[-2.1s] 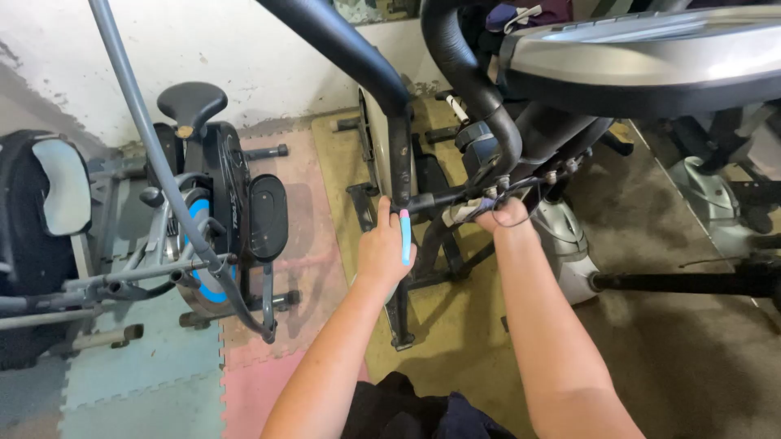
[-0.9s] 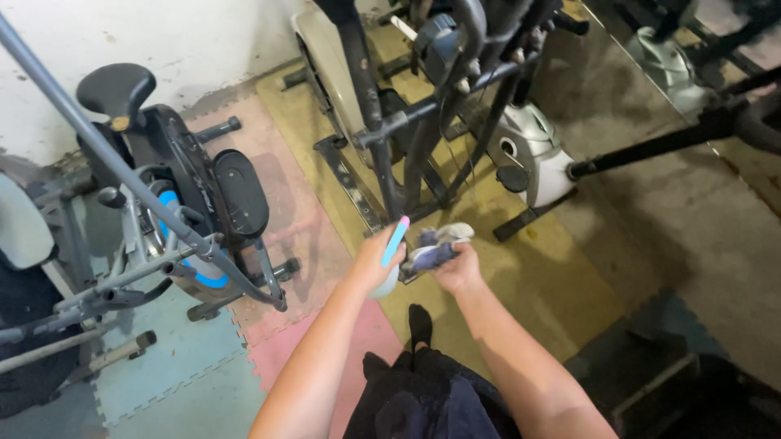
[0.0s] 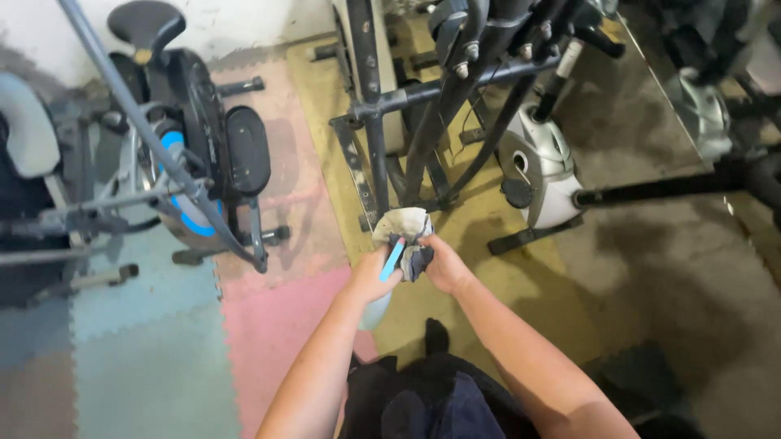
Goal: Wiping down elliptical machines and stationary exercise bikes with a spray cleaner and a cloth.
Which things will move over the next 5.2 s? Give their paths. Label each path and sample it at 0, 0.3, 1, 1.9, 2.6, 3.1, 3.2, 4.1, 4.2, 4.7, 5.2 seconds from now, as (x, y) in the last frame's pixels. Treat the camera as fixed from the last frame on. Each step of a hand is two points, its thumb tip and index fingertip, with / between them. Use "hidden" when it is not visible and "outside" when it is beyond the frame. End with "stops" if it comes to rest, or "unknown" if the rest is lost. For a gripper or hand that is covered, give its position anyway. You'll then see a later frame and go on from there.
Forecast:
spray bottle with blue head and pink nozzle: (386, 278) (414, 280) (431, 284) (488, 243) (477, 235) (473, 228) (474, 226) (459, 228) (457, 229) (451, 227) (436, 222)
purple and beige cleaning cloth: (406, 237) (426, 244) (446, 250) (520, 185) (521, 109) (510, 131) (506, 134) (472, 169) (467, 170) (452, 185) (453, 189)
left hand: (400, 272)/(392, 258) (424, 271)/(414, 257) (442, 276)/(437, 251) (497, 234)/(480, 214) (485, 232)/(474, 215) (481, 223)/(473, 207) (481, 222)/(473, 207) (465, 226)/(457, 212) (462, 226)/(454, 213) (456, 224)/(448, 211) (439, 212)/(429, 203)
right hand: (422, 241)/(408, 240) (444, 240)/(436, 241) (457, 259)/(440, 240) (545, 168)/(516, 166) (501, 115)/(535, 100) (493, 136)/(517, 126) (490, 138)/(516, 129) (465, 169)/(478, 159) (461, 172)/(468, 168) (448, 187)/(452, 186) (447, 191)/(451, 181)

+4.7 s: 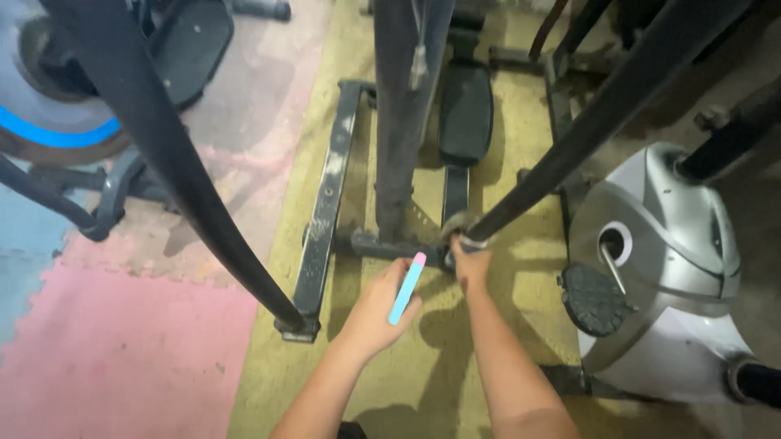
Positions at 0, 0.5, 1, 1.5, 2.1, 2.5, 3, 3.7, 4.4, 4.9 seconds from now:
spray bottle with blue head and pink nozzle: (404, 299) (366, 274) (329, 175) (310, 181) (327, 180) (317, 176) (318, 164) (321, 171) (330, 173) (332, 179)
purple and beige cleaning cloth: (463, 237) (465, 244) outside (446, 58) (436, 139) outside (413, 161) (416, 168) (425, 252) (430, 178)
left hand: (415, 297)/(414, 266) (380, 256)/(369, 229) (346, 144)/(330, 110) (321, 162)/(297, 151) (343, 172)/(317, 148) (340, 164)/(306, 141) (329, 155)/(298, 143) (334, 166)/(301, 151) (341, 171)/(304, 150) (342, 179)/(312, 143)
right hand: (455, 237)/(462, 238) (454, 244)/(466, 232) outside (383, 44)/(492, 14) (402, 135)/(460, 123) (427, 11)/outside (386, 185)/(374, 158) (399, 205)/(371, 175) (434, 234)/(423, 232) (439, 171)/(438, 162)

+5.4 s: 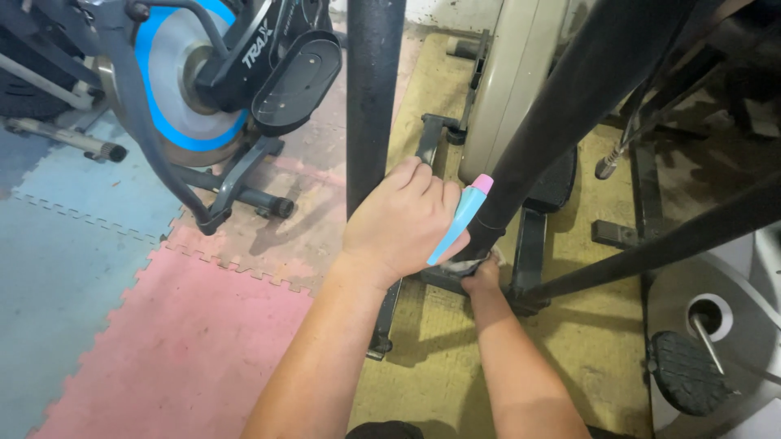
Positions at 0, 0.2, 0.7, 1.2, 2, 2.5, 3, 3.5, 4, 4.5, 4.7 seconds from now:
spray bottle with blue head and pink nozzle: (454, 228) (457, 227) (443, 251) (369, 350) outside outside hidden hidden outside outside outside
purple and beige cleaning cloth: (471, 261) (471, 250) (472, 232) (414, 297) (292, 358) outside hidden hidden outside outside outside
left hand: (461, 221)/(437, 201) (465, 229)/(439, 206) (473, 252)/(458, 216) (386, 343)/(377, 328) outside/(183, 389) outside unknown
right hand: (491, 245)/(472, 237) (477, 228)/(462, 216) (475, 223)/(454, 209) (413, 295)/(395, 291) (307, 350)/(283, 351) (142, 431)/outside unknown

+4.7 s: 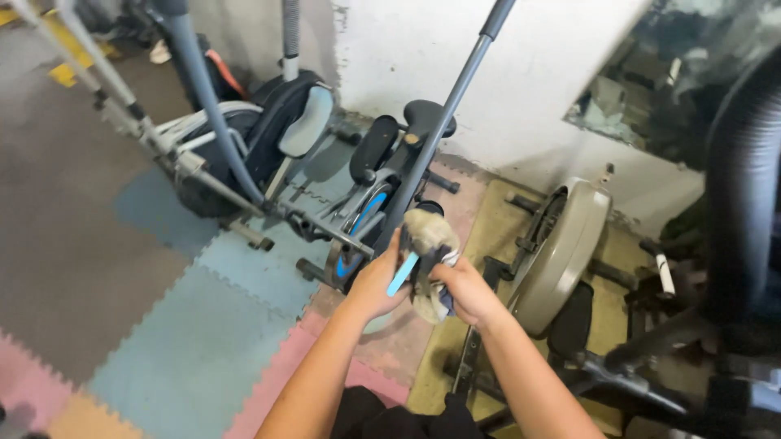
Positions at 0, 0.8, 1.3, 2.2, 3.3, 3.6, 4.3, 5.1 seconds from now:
spray bottle with blue head and pink nozzle: (393, 289) (404, 156) (424, 131) (426, 125) (431, 126) stops
purple and beige cleaning cloth: (431, 259) (465, 166) (515, 56) (476, 40) outside outside (480, 71) outside
left hand: (408, 287)/(393, 226) (417, 144)/(419, 129) (456, 127)/(436, 109) (452, 127)/(435, 97) (457, 129)/(448, 105) (455, 130)/(445, 102) (462, 130)/(446, 101) (462, 134)/(446, 112)
right hand: (431, 273)/(421, 259) (477, 154)/(468, 148) (515, 49)/(512, 49) (484, 77)/(467, 39) outside outside (445, 97)/(458, 82) (496, 2)/outside

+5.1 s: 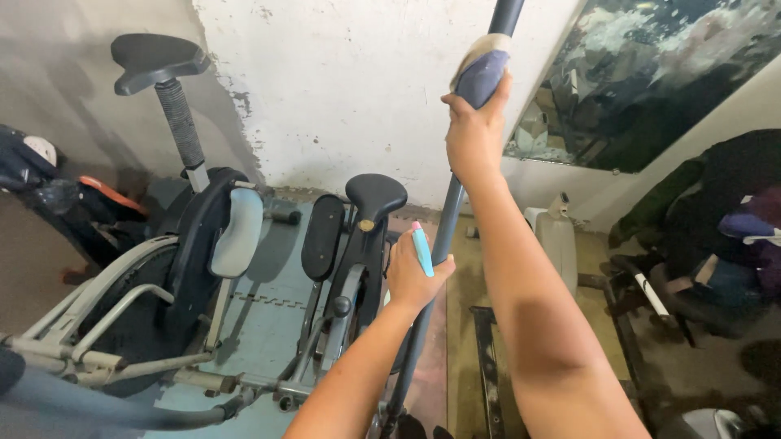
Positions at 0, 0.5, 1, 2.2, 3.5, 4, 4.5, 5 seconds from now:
spray bottle with blue head and pink nozzle: (415, 261) (404, 295) (380, 356) (367, 395) (353, 410) (315, 425) outside outside
purple and beige cleaning cloth: (481, 71) (473, 148) (441, 291) (438, 233) (437, 348) (416, 353) (409, 398) (342, 425)
left hand: (450, 260)/(422, 236) (432, 283)/(409, 257) (398, 338)/(392, 324) (380, 373)/(371, 357) (367, 392)/(357, 372) (333, 409)/(330, 385) (305, 425)/(309, 401) outside/(308, 415)
right hand: (453, 113)/(444, 97) (448, 173)/(444, 163) (421, 310)/(420, 299) (428, 228)/(454, 218) (441, 339)/(435, 324) (402, 353)/(426, 340) (394, 397)/(420, 388) (343, 422)/(344, 404)

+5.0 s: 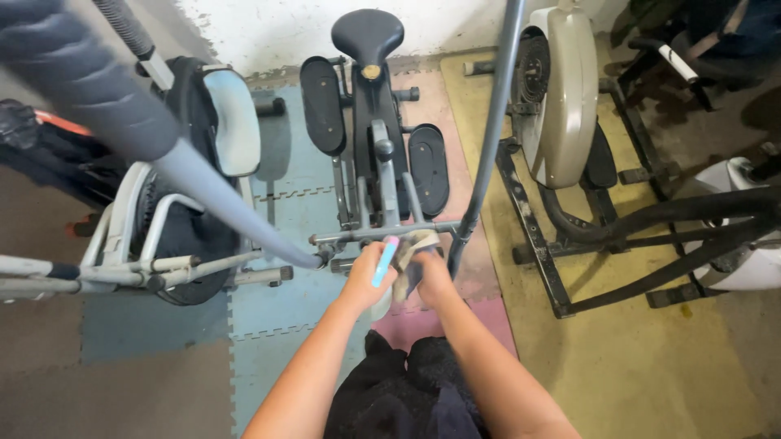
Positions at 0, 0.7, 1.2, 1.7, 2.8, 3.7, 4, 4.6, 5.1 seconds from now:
spray bottle with blue head and pink nozzle: (382, 276) (374, 298) (372, 273) (375, 278) (367, 306) (378, 286) (374, 273) (369, 275) (373, 283)
purple and beige cleaning cloth: (415, 259) (408, 254) (415, 231) (401, 210) (377, 256) (400, 219) (378, 194) (389, 188) (385, 211)
left hand: (393, 270)/(388, 251) (385, 294)/(381, 275) (378, 264)/(372, 244) (381, 269)/(373, 253) (374, 299)/(367, 281) (385, 278)/(375, 253) (380, 270)/(372, 247) (374, 274)/(365, 254) (379, 278)/(372, 256)
right hand: (416, 255)/(410, 243) (417, 239)/(404, 244) (397, 242)/(400, 224) (392, 221)/(390, 211) (382, 245)/(371, 253) (403, 215)/(399, 207) (375, 219)/(375, 196) (368, 211)/(369, 204) (380, 241)/(371, 225)

